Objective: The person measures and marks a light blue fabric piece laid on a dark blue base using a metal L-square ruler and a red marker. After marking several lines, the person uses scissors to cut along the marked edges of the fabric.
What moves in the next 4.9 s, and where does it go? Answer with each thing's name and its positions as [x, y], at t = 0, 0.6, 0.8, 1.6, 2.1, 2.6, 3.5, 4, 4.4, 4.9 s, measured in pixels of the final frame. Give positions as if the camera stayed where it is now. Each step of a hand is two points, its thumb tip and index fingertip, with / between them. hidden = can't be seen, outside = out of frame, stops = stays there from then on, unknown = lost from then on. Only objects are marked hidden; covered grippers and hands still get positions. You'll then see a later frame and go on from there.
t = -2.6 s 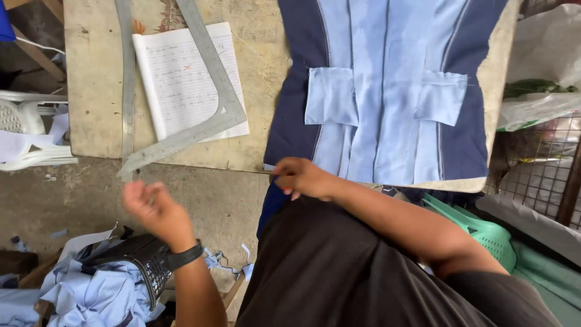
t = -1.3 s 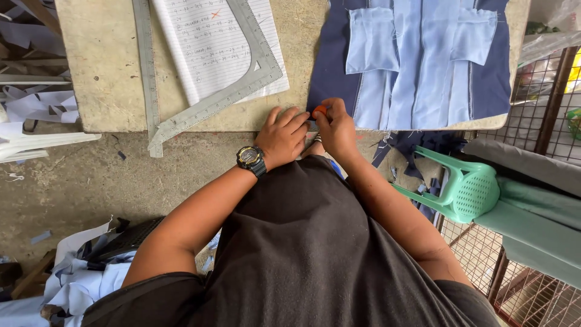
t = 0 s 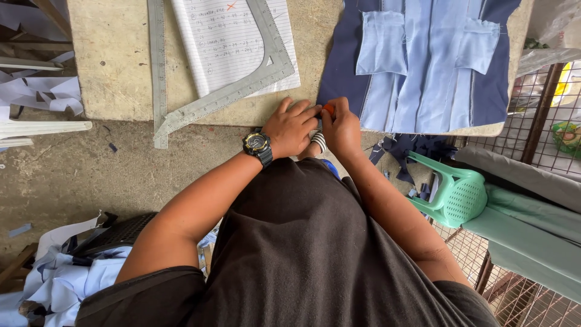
curved metal ruler: [157, 27] [157, 27] [157, 27] [157, 27] [157, 27] [157, 27] [157, 27] outside outside outside
red-orange tailor's chalk: [328, 109] [365, 158] [417, 161] [517, 113] [508, 110] [528, 162] [431, 132] [359, 109] hidden hidden
left hand: [308, 131]/[312, 126] [312, 122]/[323, 115] [334, 119]/[343, 109] [492, 113]/[502, 107] [491, 113]/[503, 105] [495, 113]/[507, 105] outside [114, 79]/[91, 83] [146, 81]/[141, 80] [542, 72]/[527, 83]
right hand: [324, 112]/[330, 106] [363, 160]/[364, 152] [416, 163]/[422, 156] [516, 114]/[523, 107] [507, 112]/[512, 104] [531, 166]/[524, 158] [432, 111]/[434, 98] [367, 107]/[356, 99] [375, 97]/[364, 93] [486, 106]/[476, 107]

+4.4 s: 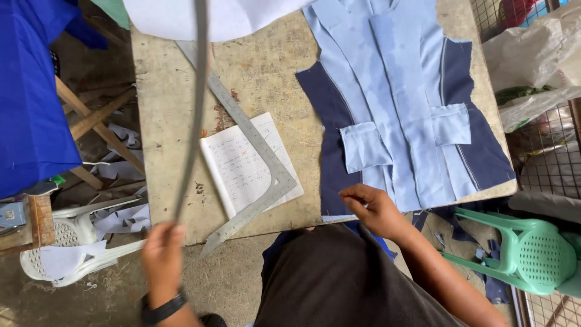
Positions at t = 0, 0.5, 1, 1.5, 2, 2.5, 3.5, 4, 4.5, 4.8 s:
curved metal ruler: [199, 100] [470, 66] [465, 91] [469, 99] [471, 86] [468, 82] [473, 82] [474, 83] [466, 90] [465, 90]
red-orange tailor's chalk: hidden hidden hidden hidden hidden [496, 157] [500, 156] [500, 155] [484, 88] [463, 75]
left hand: [180, 228]/[178, 226] [486, 147]/[482, 155] [449, 97]/[448, 76] [452, 101]/[448, 76] [461, 73]/[456, 53] [461, 70]/[452, 44] [461, 87]/[452, 41] stops
right hand: [347, 199]/[340, 196] [461, 176]/[452, 179] [490, 189]/[490, 193] [505, 188]/[511, 182] [482, 170]/[488, 153] [487, 168]/[492, 152] [494, 166]/[496, 152] [495, 165]/[497, 152] [485, 91]/[483, 85] [465, 76]/[462, 75]

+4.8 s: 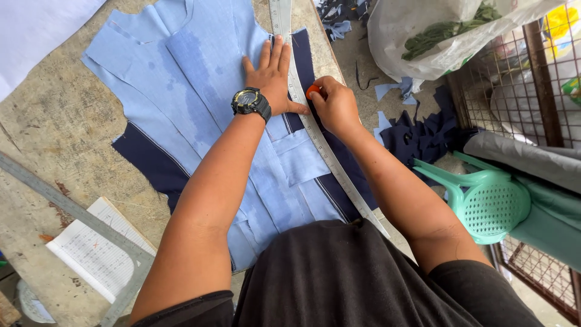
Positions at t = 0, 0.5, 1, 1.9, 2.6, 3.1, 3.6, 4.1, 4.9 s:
curved metal ruler: [309, 123] [308, 122] [309, 124] [309, 120] [312, 125] [312, 128] [361, 137] [345, 184] [358, 194]
red-orange tailor's chalk: [313, 92] [298, 20] [302, 75] hidden hidden hidden hidden hidden hidden
left hand: [311, 114]/[286, 44] [311, 114]/[287, 46] [310, 115]/[295, 47] [299, 148]/[279, 114] [264, 229]/[250, 213] [262, 236]/[250, 222] [278, 233]/[268, 217] [305, 211]/[299, 195] [332, 168]/[321, 143]
right hand: [314, 95]/[314, 91] [299, 21]/[300, 21] [307, 76]/[307, 73] [342, 192]/[350, 181] [340, 179]/[351, 170] [349, 177]/[351, 165] [381, 224]/[380, 233] [372, 250]/[367, 261] [378, 250]/[374, 262]

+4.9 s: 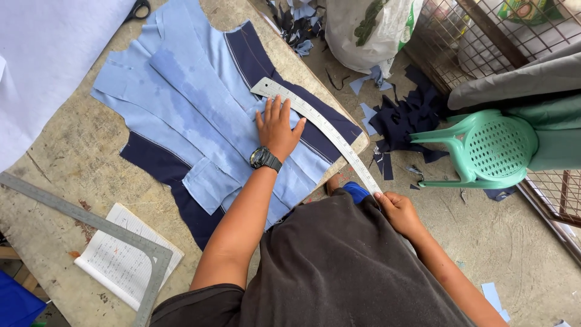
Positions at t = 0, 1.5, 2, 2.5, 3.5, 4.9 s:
curved metal ruler: [336, 138] [346, 162] [348, 161] [372, 170] [336, 170] [261, 106]
left hand: [303, 120]/[287, 101] [305, 117]/[289, 103] [333, 145]/[315, 128] [383, 195]/[363, 209] [358, 178]/[356, 174] [266, 123]/[269, 126]
right hand: [378, 193]/[379, 208] [440, 236]/[437, 251] [485, 229]/[483, 242] [529, 218]/[525, 229] [398, 216]/[402, 211] [340, 190]/[349, 186]

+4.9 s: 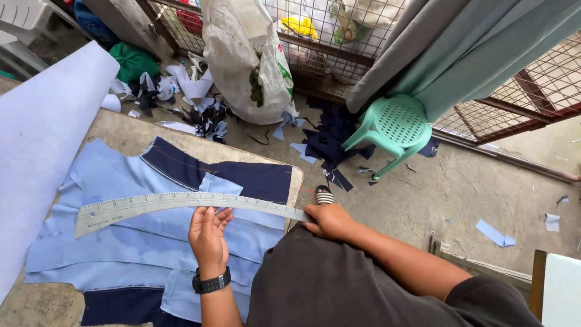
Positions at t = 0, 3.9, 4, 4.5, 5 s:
curved metal ruler: [200, 199] [234, 175] [228, 174] [225, 180] [223, 182]
right hand: [305, 226]/[310, 218] [290, 205]/[295, 201] stops

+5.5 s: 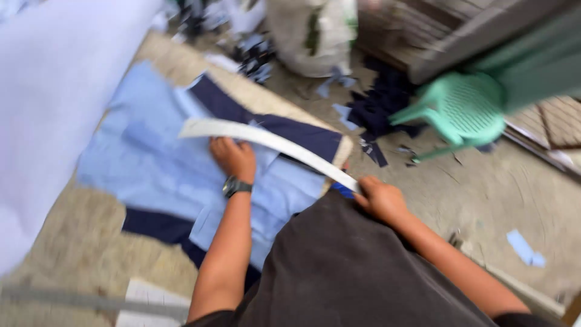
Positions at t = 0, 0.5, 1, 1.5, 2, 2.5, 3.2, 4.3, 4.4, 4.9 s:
curved metal ruler: [289, 148] [300, 146] [303, 141] [301, 136] [301, 138] [302, 140] [320, 147] [272, 135] [255, 146] [201, 202]
red-orange tailor's chalk: hidden hidden hidden hidden [314, 99] [254, 120] [289, 128] [350, 172] [332, 176] [273, 225]
left hand: [237, 145]/[226, 133] [271, 137]/[248, 125] [281, 135]/[249, 124] [285, 135]/[248, 123] [285, 138]/[248, 124] [285, 138]/[248, 126] [285, 136]/[252, 120] [252, 168]/[218, 165] [236, 193]/[208, 193] [174, 238]/[151, 236]
right hand: [352, 196]/[360, 190] [363, 195]/[370, 185] [369, 185]/[377, 176] [375, 172]/[382, 163] [312, 102]/[312, 93] [256, 122]/[252, 118] [293, 130]/[292, 130] [352, 176]/[350, 174] [334, 179]/[334, 178] [276, 226]/[275, 226]

